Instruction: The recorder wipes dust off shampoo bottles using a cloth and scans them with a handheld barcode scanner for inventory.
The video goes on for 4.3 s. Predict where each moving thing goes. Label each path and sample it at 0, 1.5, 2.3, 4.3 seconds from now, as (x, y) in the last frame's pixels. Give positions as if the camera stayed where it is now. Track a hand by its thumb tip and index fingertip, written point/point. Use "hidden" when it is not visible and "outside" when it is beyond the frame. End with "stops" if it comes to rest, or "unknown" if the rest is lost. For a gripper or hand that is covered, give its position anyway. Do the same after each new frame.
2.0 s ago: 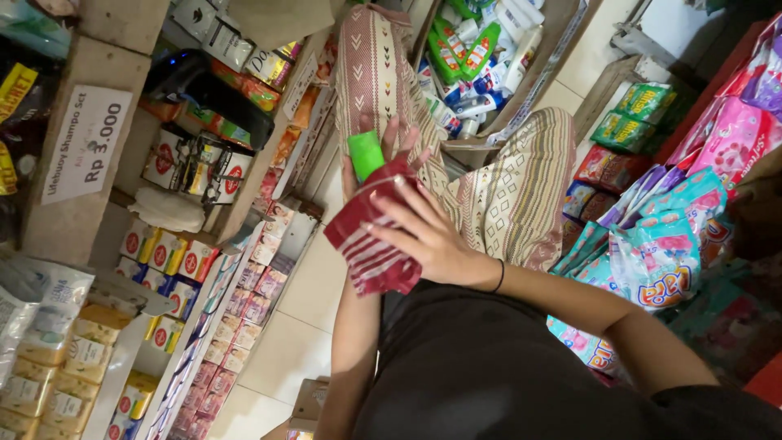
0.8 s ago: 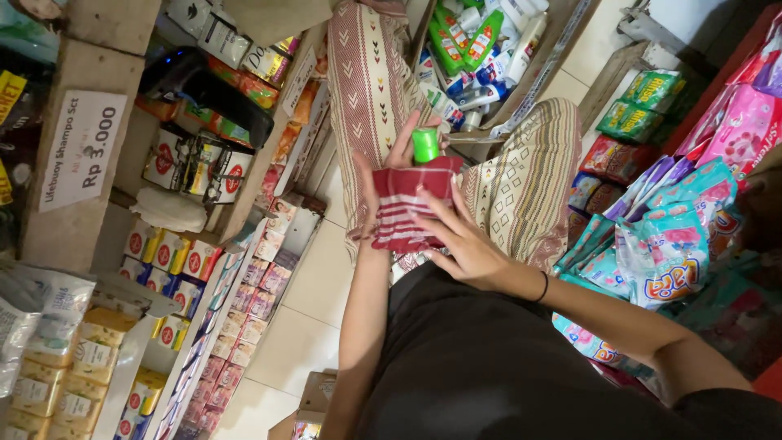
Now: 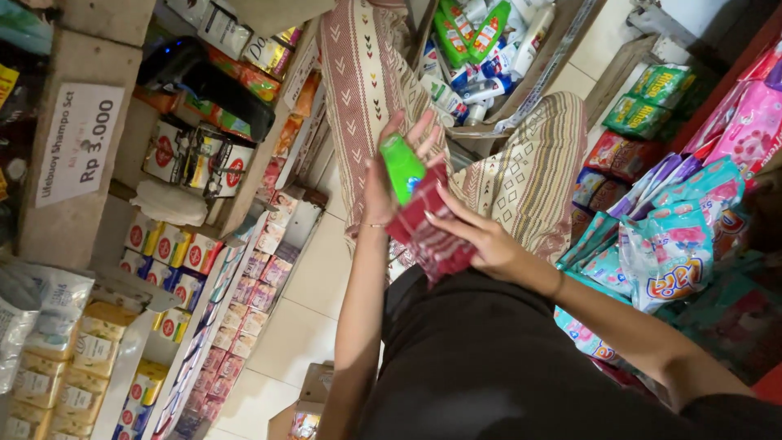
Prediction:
green shampoo bottle: (408, 181) (342, 150) (360, 169) (338, 242)
red striped cloth: (434, 230) (369, 186) (419, 211) (182, 49)
left hand: (366, 160)/(404, 111) (354, 148)/(348, 131) (316, 143)/(333, 128) (315, 238)/(339, 216)
right hand: (462, 249)/(432, 216) (366, 196)/(369, 152) (417, 205)/(410, 172) (182, 67)/(187, 44)

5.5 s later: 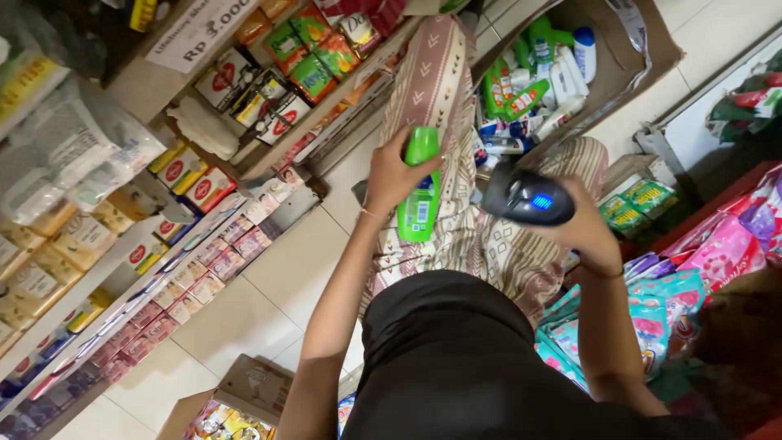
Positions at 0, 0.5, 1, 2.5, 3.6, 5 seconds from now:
green shampoo bottle: (419, 186) (424, 188) (403, 185) (379, 194) hidden hidden
black barcode scanner: (528, 198) (497, 250) (487, 193) (240, 69) stops
left hand: (441, 162)/(421, 137) (445, 159)/(422, 141) (415, 159)/(410, 138) (308, 181)/(309, 153) unknown
right hand: (523, 217)/(540, 175) (499, 263)/(508, 239) (488, 215)/(484, 174) (411, 229)/(386, 199) unknown

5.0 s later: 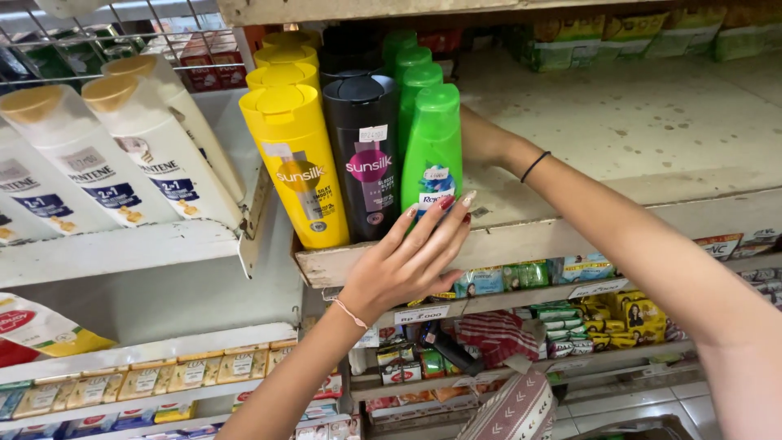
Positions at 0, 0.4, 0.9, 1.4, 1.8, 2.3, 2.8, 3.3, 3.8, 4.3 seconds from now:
left hand: (463, 267)/(465, 217) (457, 264)/(456, 217) (460, 271)/(458, 226) (454, 267)/(453, 228) (456, 269)/(454, 229) (451, 266)/(451, 227) (451, 267)/(452, 227) (453, 279)/(452, 237) outside outside
right hand: (422, 134)/(410, 124) (407, 137)/(393, 129) (413, 145)/(403, 131) (421, 141)/(406, 103) (437, 145)/(404, 102) (429, 158)/(406, 131) (431, 167)/(404, 134) (427, 168)/(404, 137) (759, 419)/(746, 422) outside

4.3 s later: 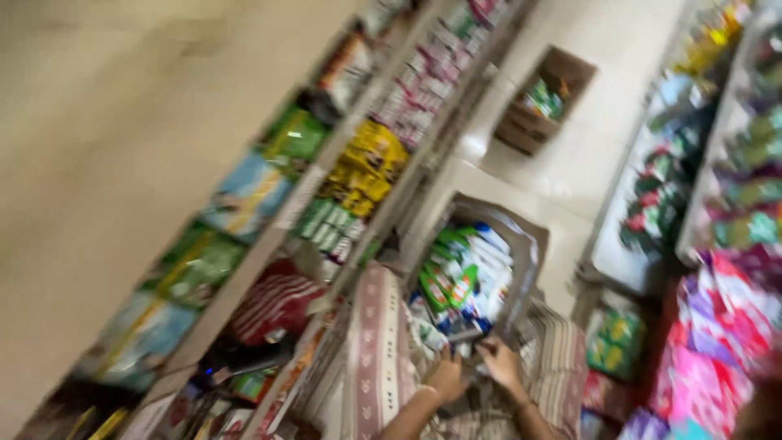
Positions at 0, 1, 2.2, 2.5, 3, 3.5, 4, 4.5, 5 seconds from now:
green shampoo bottle: hidden (450, 258) (469, 303) (405, 355) (370, 371) (364, 370) (380, 362) (378, 354) (403, 364)
beige cloth: (325, 239) (325, 239) (325, 239) (325, 239) (345, 221) (342, 201) (363, 319) (389, 393) (409, 311)
left hand: (468, 383)/(458, 349) (448, 318)/(446, 313) (445, 272)/(467, 266) (375, 334)/(404, 307) (343, 347)/(373, 308) (335, 353)/(370, 309) (356, 338)/(373, 323) (358, 332)/(374, 299) (377, 332)/(400, 311)
right hand: (478, 346)/(484, 341) (456, 248)/(470, 233) (491, 268)/(488, 261) (410, 307)/(410, 299) (346, 238)/(358, 238) (336, 227)/(345, 216) (367, 342)/(379, 333) (394, 429)/(409, 417) (392, 326)/(418, 303)

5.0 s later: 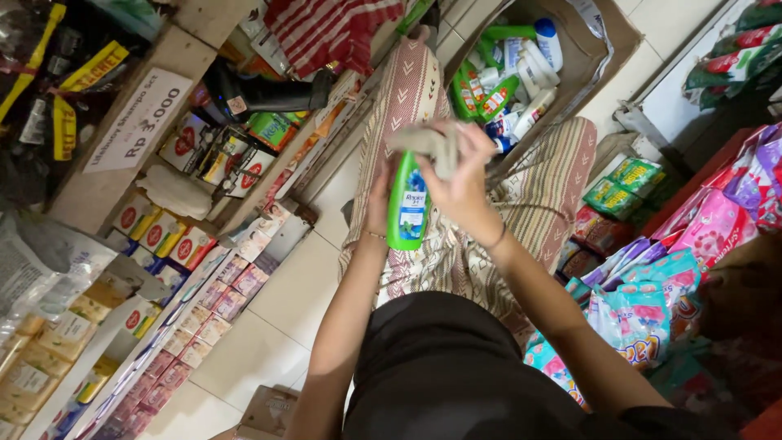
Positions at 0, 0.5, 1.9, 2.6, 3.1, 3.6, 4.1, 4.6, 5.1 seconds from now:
green shampoo bottle: (408, 202) (411, 168) (424, 188) (427, 222) (432, 224) (419, 179) (404, 190) (409, 162) (405, 198)
beige cloth: (434, 145) (401, 198) (421, 241) (447, 147) (459, 167) (475, 229) (405, 145) (453, 259) (400, 147)
left hand: (385, 163)/(413, 147) (359, 157)/(420, 123) (412, 195)/(432, 146) (418, 193)/(428, 178) (430, 200)/(441, 186) (398, 162)/(421, 160) (379, 159)/(390, 146) (386, 144)/(413, 142) (355, 157)/(389, 141)
right hand: (421, 154)/(464, 132) (396, 232)/(390, 222) (432, 271)/(419, 247) (439, 190)/(434, 167) (457, 210)/(451, 191) (499, 235)/(484, 216) (419, 189)/(405, 159) (464, 253)/(451, 236) (409, 193)/(386, 166)

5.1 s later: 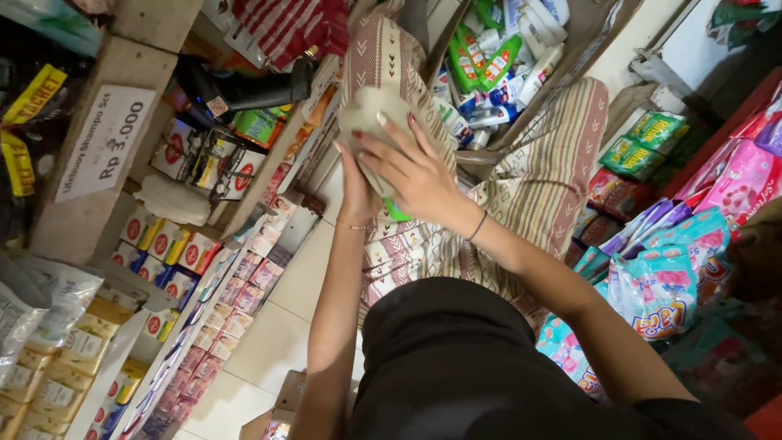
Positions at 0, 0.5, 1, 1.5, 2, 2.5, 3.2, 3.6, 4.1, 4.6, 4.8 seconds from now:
green shampoo bottle: (391, 183) (414, 202) (432, 208) (443, 224) (445, 238) (432, 226) (412, 224) (416, 242) stops
beige cloth: (376, 132) (419, 196) (441, 251) (487, 163) (440, 199) (477, 180) (416, 268) (468, 221) (418, 188) (419, 183) (417, 179)
left hand: (336, 145)/(371, 124) (399, 167)/(413, 135) (435, 188)/(438, 167) (434, 205)/(434, 187) (460, 244)/(457, 224) (439, 216)/(435, 185) (394, 205)/(426, 207) (402, 210)/(434, 214) (383, 215)/(419, 203) (404, 242)/(401, 214) (401, 240)/(402, 211)
right hand: (393, 179)/(364, 153) (412, 236)/(390, 214) (466, 279)/(442, 265) (507, 195)/(491, 158) (450, 203)/(436, 195) (503, 178)/(481, 169) (425, 307)/(408, 293) (509, 228)/(477, 208) (423, 243)/(418, 202) (425, 238)/(421, 195) (424, 236)/(417, 192)

